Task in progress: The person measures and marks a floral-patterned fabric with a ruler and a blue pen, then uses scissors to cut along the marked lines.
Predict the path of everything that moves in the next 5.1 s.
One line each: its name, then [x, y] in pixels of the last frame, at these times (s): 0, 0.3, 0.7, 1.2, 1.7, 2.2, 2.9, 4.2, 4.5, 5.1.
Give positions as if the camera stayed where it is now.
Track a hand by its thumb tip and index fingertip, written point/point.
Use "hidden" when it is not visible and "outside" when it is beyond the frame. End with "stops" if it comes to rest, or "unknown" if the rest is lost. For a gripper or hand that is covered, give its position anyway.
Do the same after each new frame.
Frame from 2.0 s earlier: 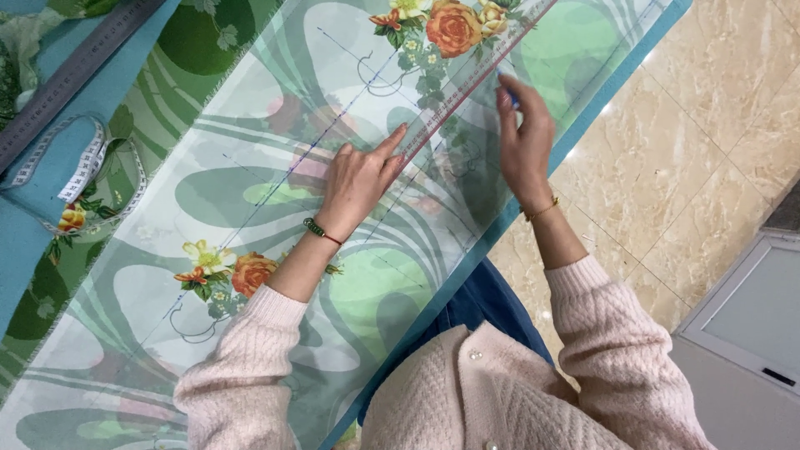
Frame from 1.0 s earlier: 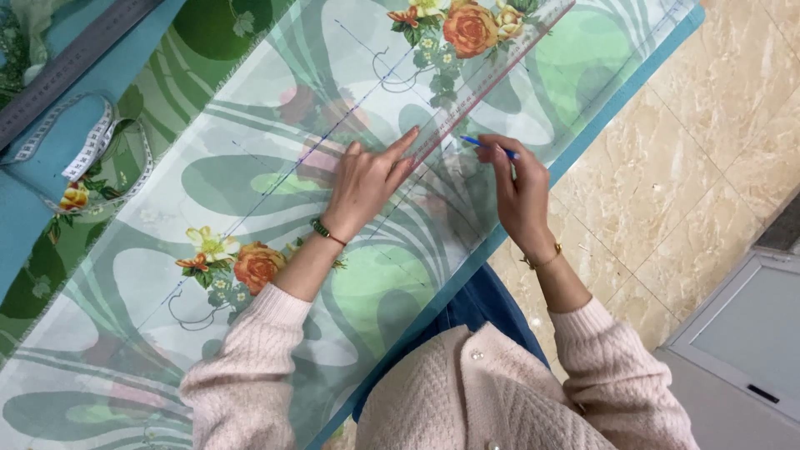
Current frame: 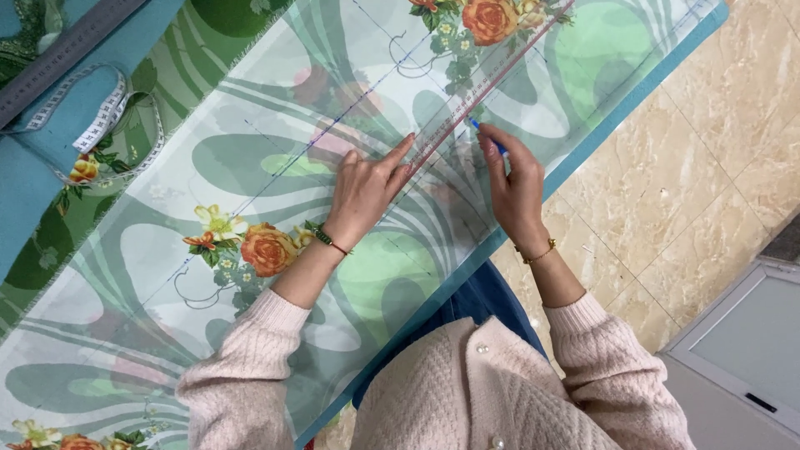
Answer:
clear ruler with red edge: [459, 110] [458, 110] [440, 130] [439, 130] [440, 131] [440, 128] [439, 129] [351, 274] [402, 236] [404, 232]
blue pen: [489, 136] [453, 177] [470, 167] [457, 170] [451, 174] [389, 255] [425, 203] [548, 140] [546, 116] [544, 63]
left hand: [407, 168]/[414, 138] [407, 168]/[413, 136] [395, 184]/[400, 154] [392, 191]/[396, 161] [391, 190]/[396, 162] [395, 192]/[397, 162] [393, 191]/[396, 162] [300, 298]/[302, 305] [349, 293]/[349, 294] [344, 294]/[342, 294]
right hand: [489, 141]/[481, 121] [455, 180]/[444, 163] [476, 175]/[464, 155] [461, 177]/[450, 157] [450, 182]/[441, 162] [386, 259]/[375, 249] [428, 211]/[419, 208] [522, 164]/[529, 147] [524, 89]/[524, 87] [580, 24]/[537, 48]

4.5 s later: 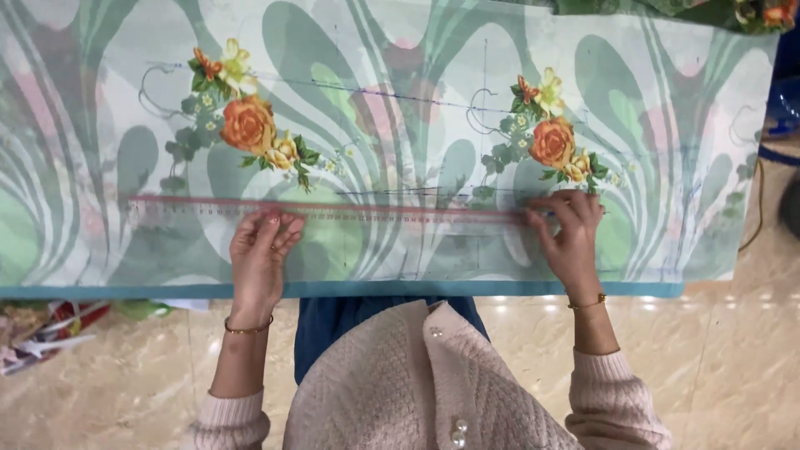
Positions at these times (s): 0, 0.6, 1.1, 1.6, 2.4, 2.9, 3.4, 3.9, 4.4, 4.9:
clear ruler with red edge: [356, 216] [362, 214] [381, 215] [354, 210] [344, 212] [340, 211] [337, 215] [334, 213] [336, 215] [276, 205]
blue pen: [526, 236] [557, 201] [570, 221] [554, 214] [507, 203] [490, 203] [468, 201] [508, 201] [444, 204] [497, 208]
left hand: [274, 217]/[273, 218] [269, 215]/[267, 214] [295, 198]/[284, 198] [262, 219]/[254, 210] [271, 211]/[267, 213] [270, 208]/[265, 212] [269, 212]/[263, 217] [269, 211]/[261, 215] [270, 209]/[264, 214] [218, 202]/[209, 212]
right hand: [529, 207]/[530, 206] [598, 199]/[561, 188] [601, 226]/[570, 212] [593, 219]/[564, 211] [531, 194]/[506, 200] [506, 196]/[487, 201] [481, 195]/[467, 198] [522, 193]/[506, 198] [428, 198]/[425, 200] [514, 202]/[493, 207]

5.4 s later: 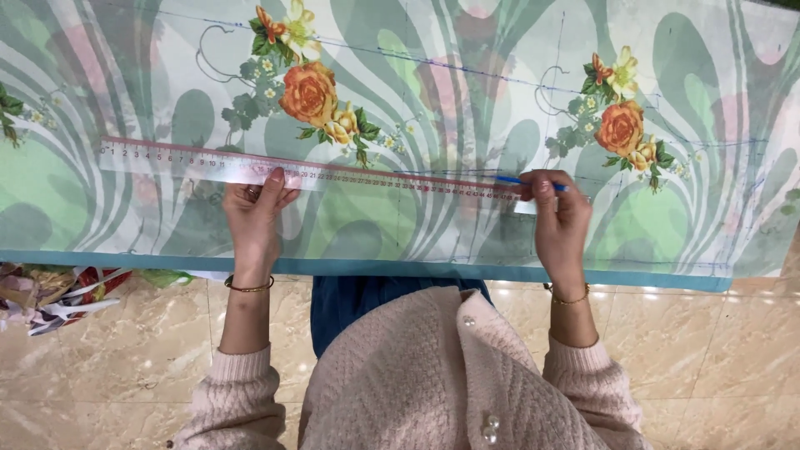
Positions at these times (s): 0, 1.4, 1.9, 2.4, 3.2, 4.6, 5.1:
clear ruler with red edge: [335, 180] [331, 179] [349, 182] [436, 211] [439, 213] [422, 208] [422, 209]
blue pen: [530, 183] [523, 185] [596, 192] [715, 200] [679, 185] [659, 185] [662, 187]
left hand: [279, 165]/[268, 177] [279, 165]/[267, 175] [279, 172]/[268, 179] [360, 218]/[355, 220] [353, 225]/[343, 223] [355, 215]/[344, 222] [357, 216]/[347, 220]
right hand: [541, 176]/[521, 180] [531, 184]/[518, 180] [605, 192]/[589, 187] [739, 197]/[709, 193] [697, 179]/[669, 181] [673, 175]/[648, 181] [674, 177]/[649, 182]

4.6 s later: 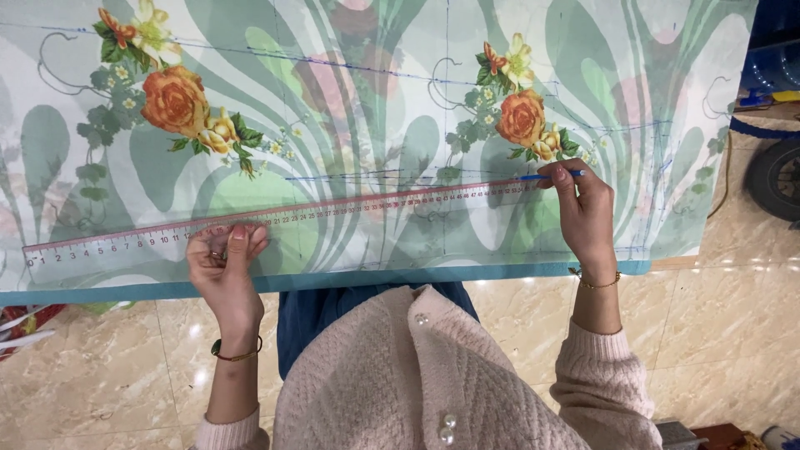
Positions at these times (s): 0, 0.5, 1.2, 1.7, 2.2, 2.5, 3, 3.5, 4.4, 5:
clear ruler with red edge: [306, 216] [307, 218] [304, 218] [301, 214] [301, 214] [302, 212] [304, 208] [339, 235] [399, 279] [365, 304]
blue pen: [550, 175] [553, 176] [556, 176] [498, 191] [511, 181] [498, 192] [520, 181] [582, 239] [500, 303] hidden
left hand: [238, 229]/[227, 237] [240, 229]/[231, 234] [240, 228]/[231, 235] [238, 223]/[229, 230] [237, 220]/[229, 224] [238, 215]/[230, 221] [235, 211]/[228, 217] [237, 233]/[228, 227] [325, 255]/[319, 253] [215, 280]/[234, 275]
right hand: [560, 164]/[541, 171] [562, 166]/[542, 172] [563, 168]/[550, 174] [474, 185]/[474, 182] [513, 177]/[500, 181] [476, 186]/[474, 182] [507, 179]/[500, 178] [580, 234]/[563, 225] [463, 311]/[463, 286] [457, 309]/[436, 295]

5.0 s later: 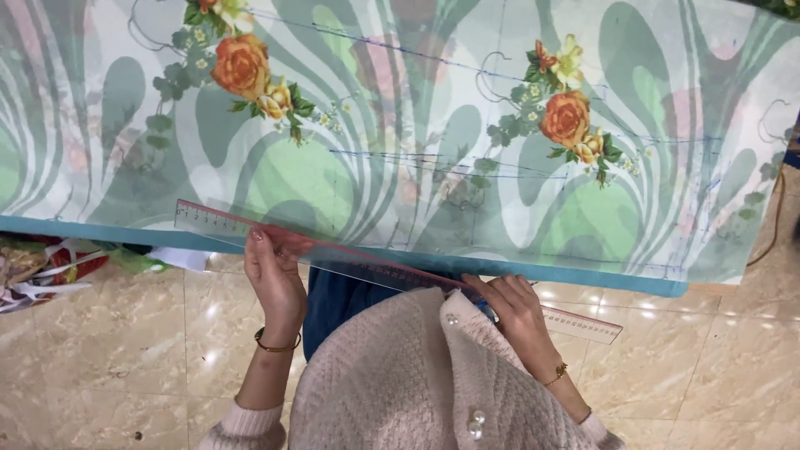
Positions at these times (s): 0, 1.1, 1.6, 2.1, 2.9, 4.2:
clear ruler with red edge: [394, 278] [237, 267] [231, 273] [234, 262] [515, 304] [489, 244]
blue pen: hidden [366, 321] [354, 326] [389, 322] [453, 315] [386, 313]
left hand: [257, 235]/[273, 233] [257, 291]/[271, 289] [241, 285]/[258, 288] [250, 287]/[262, 286] [332, 262]/[322, 268] [359, 213]/[342, 207]
right hand: [484, 294]/[465, 277] [310, 334]/[319, 298] [304, 329]/[304, 302] [304, 320]/[314, 296] [458, 294]/[470, 293] [375, 294]/[391, 276]

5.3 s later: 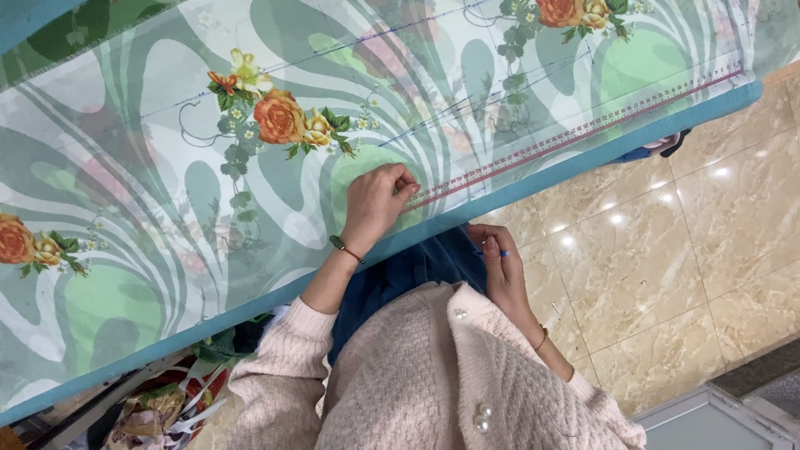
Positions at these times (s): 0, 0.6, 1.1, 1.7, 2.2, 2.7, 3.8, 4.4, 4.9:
clear ruler with red edge: [550, 141] [552, 141] [551, 142] [556, 137] [557, 137] [549, 143] [468, 171] [471, 177] [474, 183]
blue pen: [498, 252] [491, 258] [522, 229] [460, 232] [466, 244] [449, 262] [420, 251] [531, 232] [523, 210]
left hand: [414, 191]/[411, 191] [416, 192]/[411, 190] [417, 192]/[413, 189] [417, 192]/[413, 191] [417, 192]/[412, 190] [418, 195]/[411, 190] [430, 197]/[434, 192] [413, 212]/[437, 184] [414, 216]/[439, 191]
right hand: [489, 234]/[469, 227] [491, 239]/[470, 233] [511, 213]/[488, 206] [455, 237]/[439, 202] [458, 247]/[445, 215] [437, 264]/[432, 230] [405, 243]/[393, 238] [550, 242]/[531, 225] [528, 209]/[520, 193]

